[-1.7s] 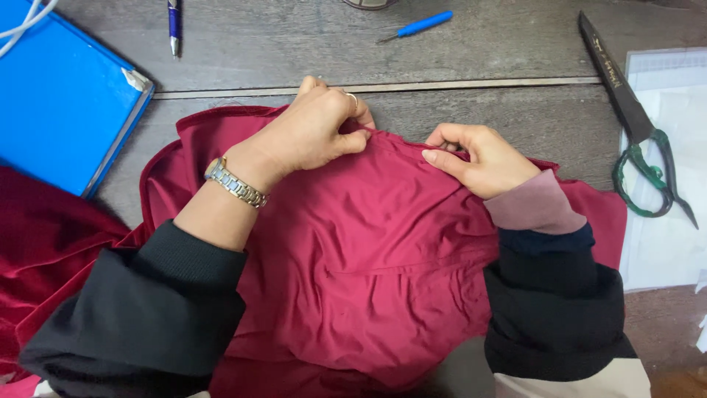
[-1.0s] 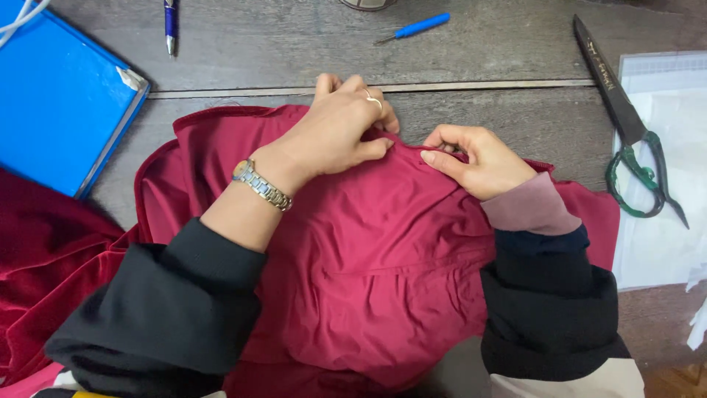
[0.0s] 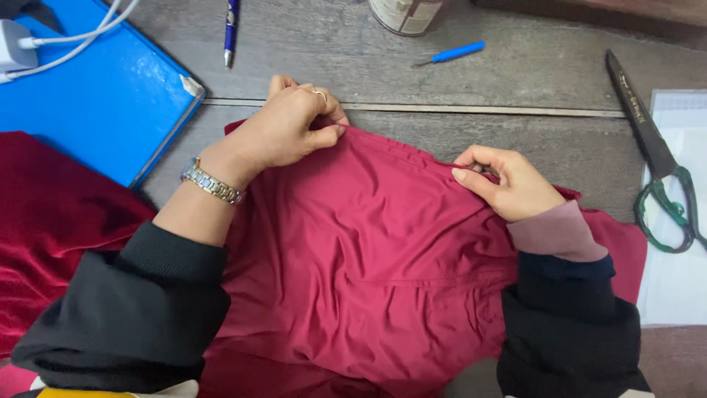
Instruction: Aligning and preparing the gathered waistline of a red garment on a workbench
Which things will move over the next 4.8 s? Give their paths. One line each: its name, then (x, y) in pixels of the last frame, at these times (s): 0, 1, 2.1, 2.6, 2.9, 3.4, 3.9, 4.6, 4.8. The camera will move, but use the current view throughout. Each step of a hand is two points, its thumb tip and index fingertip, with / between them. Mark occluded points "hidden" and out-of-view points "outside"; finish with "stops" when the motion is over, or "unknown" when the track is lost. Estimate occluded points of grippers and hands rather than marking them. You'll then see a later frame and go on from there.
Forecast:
red velvet garment with lining: (359, 256) (355, 256) (355, 256) (356, 257) (352, 256) (344, 255) (351, 256) (346, 255) (345, 255)
left hand: (333, 132)/(339, 134) (333, 135)/(326, 130) (335, 134)/(334, 132) (345, 135)/(345, 132) (320, 124)/(324, 129) (288, 122)/(297, 120) (333, 138)/(329, 122) (292, 119)/(300, 116) (280, 121)/(300, 109)

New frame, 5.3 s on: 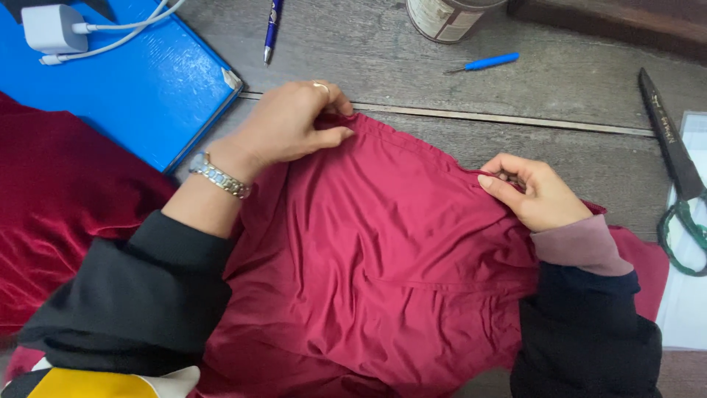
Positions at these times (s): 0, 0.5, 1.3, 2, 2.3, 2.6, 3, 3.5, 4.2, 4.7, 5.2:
left hand: (348, 135)/(344, 116) (369, 134)/(358, 124) (381, 143)/(373, 138) (343, 130)/(341, 128) (310, 114)/(320, 107) (376, 143)/(382, 120) (377, 139)/(375, 133) (373, 137)/(378, 134) (338, 132)/(344, 126) (316, 115)/(326, 114) (352, 132)/(345, 123)

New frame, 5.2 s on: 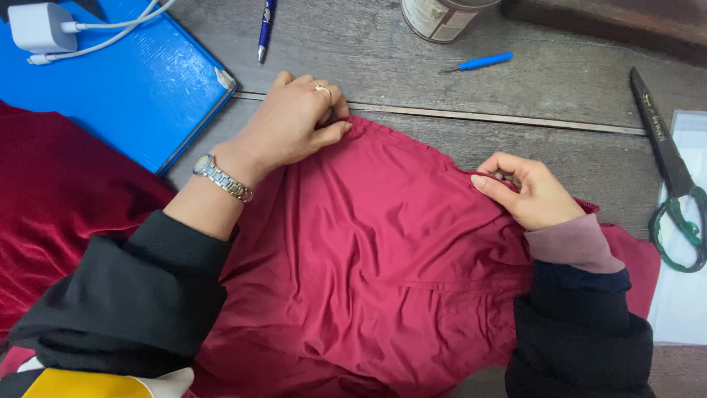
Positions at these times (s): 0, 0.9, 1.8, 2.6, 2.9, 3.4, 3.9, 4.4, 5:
red velvet garment with lining: (365, 256) (365, 257) (363, 255) (354, 256) (351, 253) (353, 253) (352, 253) stops
left hand: (347, 130)/(340, 122) (361, 146)/(354, 125) (335, 133)/(341, 128) (299, 124)/(287, 122) (292, 115)/(290, 108) (318, 127)/(323, 104) (322, 115)/(319, 106) (316, 110)/(313, 107) (311, 110)/(315, 100)
right hand: (473, 181)/(476, 189) (474, 182)/(476, 188) (473, 182)/(475, 189) (476, 189)/(479, 174) (493, 182)/(480, 174) (454, 174)/(458, 155) (466, 178)/(477, 178) (468, 178)/(479, 177) (472, 185)/(460, 177)

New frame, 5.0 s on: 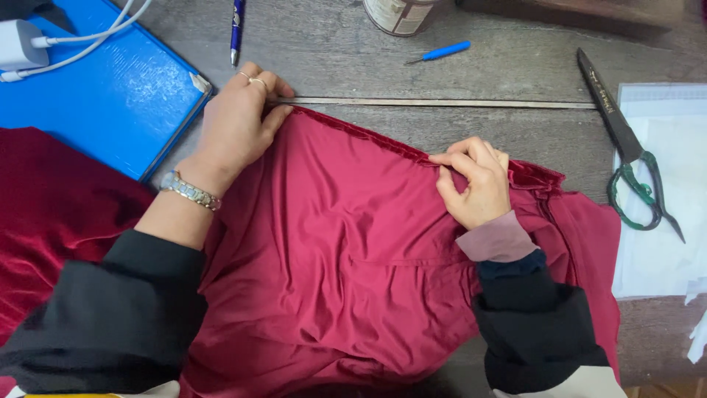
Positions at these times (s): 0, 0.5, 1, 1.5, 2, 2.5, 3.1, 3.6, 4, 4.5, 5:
red velvet garment with lining: (331, 243) (335, 243) (345, 276) (326, 275) (320, 293) (318, 319) (309, 312) (264, 329) (291, 283) (326, 269) (337, 291)
left hand: (284, 109)/(287, 99) (284, 128)/(306, 120) (216, 265)/(195, 222) outside/(268, 367) outside/(256, 392) (200, 310)/(202, 304) outside/(227, 382) (0, 293)/outside (147, 255)/(122, 208) (294, 263)/(295, 254) (332, 317)/(334, 298)
right hand: (443, 168)/(431, 161) (435, 171)/(436, 153) (525, 249)/(520, 239) (490, 330)/(482, 307) (482, 336)/(475, 315) (496, 322)/(494, 315) (485, 318)/(481, 311) (610, 261)/(632, 233) (477, 293)/(482, 280) (409, 290)/(432, 268) (434, 266)/(442, 258)

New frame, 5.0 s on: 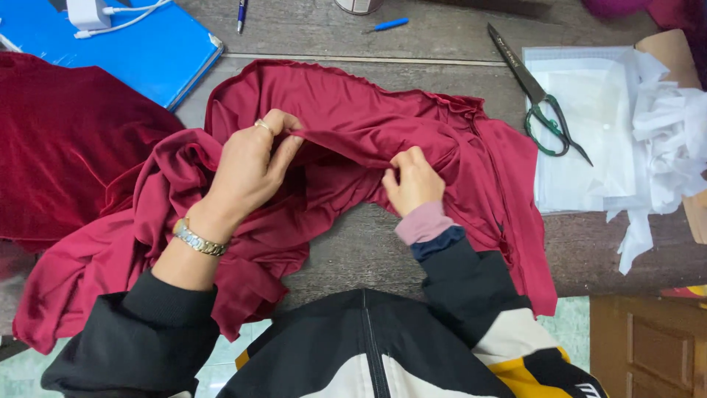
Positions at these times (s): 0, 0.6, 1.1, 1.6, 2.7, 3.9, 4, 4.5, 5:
red velvet garment with lining: (309, 177) (311, 168) (316, 163) (316, 158) (283, 213) (318, 210) (318, 205) (312, 194) (310, 191)
left hand: (297, 141)/(299, 130) (268, 183)/(268, 170) (262, 164)/(272, 152) (332, 223)/(335, 194) unknown
right hand: (387, 173)/(393, 167) (448, 157)/(445, 152) (441, 158)/(438, 170) (457, 140)/(447, 139) (531, 241)/(512, 193) (408, 117)/(406, 114) (410, 113)/(410, 111) (424, 110)/(424, 109) (427, 102)/(425, 105)

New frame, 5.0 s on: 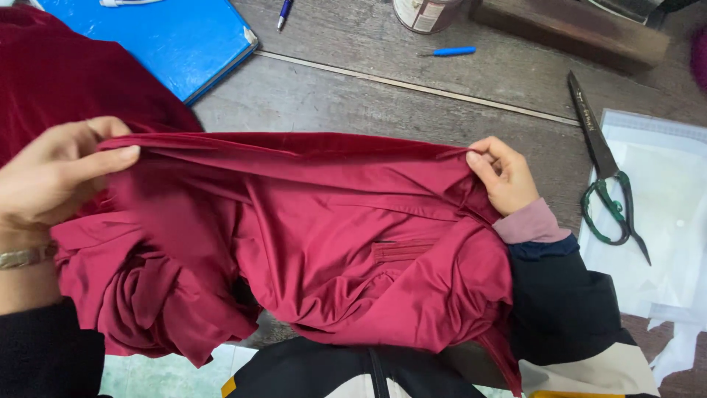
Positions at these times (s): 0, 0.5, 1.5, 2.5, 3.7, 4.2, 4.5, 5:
red velvet garment with lining: (309, 232) (316, 217) (315, 217) (332, 211) (370, 197) (377, 192) stops
left hand: (137, 149)/(132, 153) (203, 79)/(183, 76) (295, 194)/(289, 185) (293, 85)/(285, 79) (451, 142)/(456, 133) (460, 139)/(449, 145) (461, 134)/(444, 144) (452, 144)/(447, 150)
right hand: (468, 156)/(465, 158) (455, 161)/(460, 166) (457, 154)/(461, 156) (459, 145)/(469, 144) (475, 147)/(475, 147) (481, 145)/(482, 143) (468, 151)/(467, 150) (463, 150)/(462, 149)

